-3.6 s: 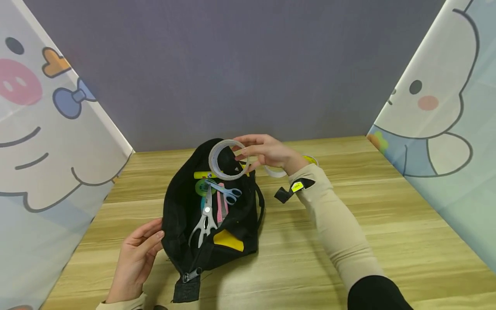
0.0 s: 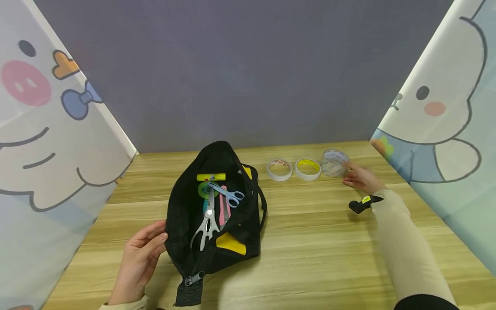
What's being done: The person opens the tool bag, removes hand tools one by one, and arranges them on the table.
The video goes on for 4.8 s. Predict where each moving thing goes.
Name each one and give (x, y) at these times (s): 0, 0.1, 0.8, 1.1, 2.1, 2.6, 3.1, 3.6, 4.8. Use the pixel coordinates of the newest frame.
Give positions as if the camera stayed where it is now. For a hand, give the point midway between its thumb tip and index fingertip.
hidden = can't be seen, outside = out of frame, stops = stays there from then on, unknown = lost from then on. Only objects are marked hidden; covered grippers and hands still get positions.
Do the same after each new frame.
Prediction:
small light blue scissors: (227, 194) (227, 194) (227, 194) (227, 194) (227, 194) (227, 194) (223, 194) (218, 194) (217, 187)
right hand: (350, 165) (351, 164) (309, 135) (261, 127) (195, 173) (210, 186) unknown

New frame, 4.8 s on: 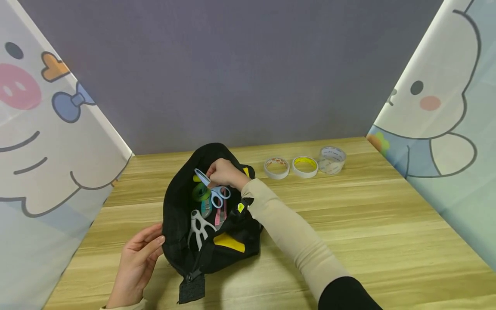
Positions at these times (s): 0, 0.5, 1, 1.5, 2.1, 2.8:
small light blue scissors: (214, 189) (215, 185) (220, 182) (236, 174) (261, 166) (301, 157)
right hand: (204, 184) (205, 181) (209, 176) (227, 166) (254, 158) (298, 148)

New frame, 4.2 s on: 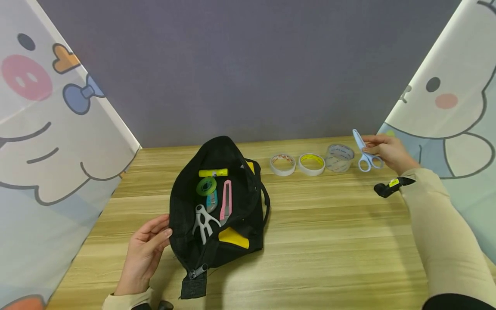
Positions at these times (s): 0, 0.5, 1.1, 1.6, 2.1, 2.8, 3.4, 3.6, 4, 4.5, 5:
small light blue scissors: (365, 154) (371, 161) (364, 173) stops
right hand: (365, 143) (374, 153) (363, 167) (367, 168) (368, 158) (308, 139) (250, 143) (234, 147) (206, 162) (196, 193) (200, 211)

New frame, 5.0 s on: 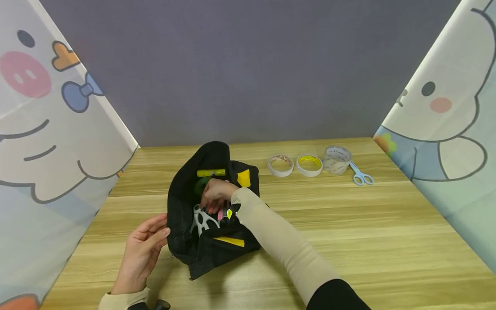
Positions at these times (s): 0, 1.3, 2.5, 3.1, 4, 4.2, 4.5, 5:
large white kitchen scissors: (200, 215) (200, 216) (207, 205) (213, 198) (214, 175) (218, 169) (227, 162) (257, 151)
right hand: (196, 210) (196, 214) (207, 206) (213, 198) (214, 175) (219, 168) (228, 160) (254, 150)

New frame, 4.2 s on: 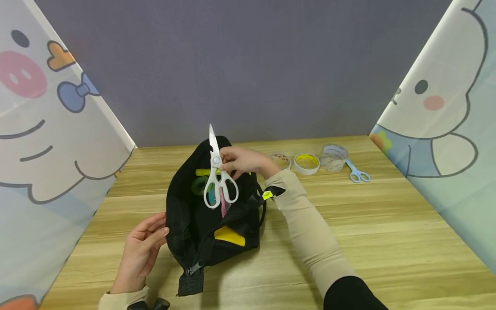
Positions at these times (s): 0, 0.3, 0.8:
large white kitchen scissors: (216, 169) (225, 161) (254, 150)
right hand: (216, 168) (225, 159) (252, 150)

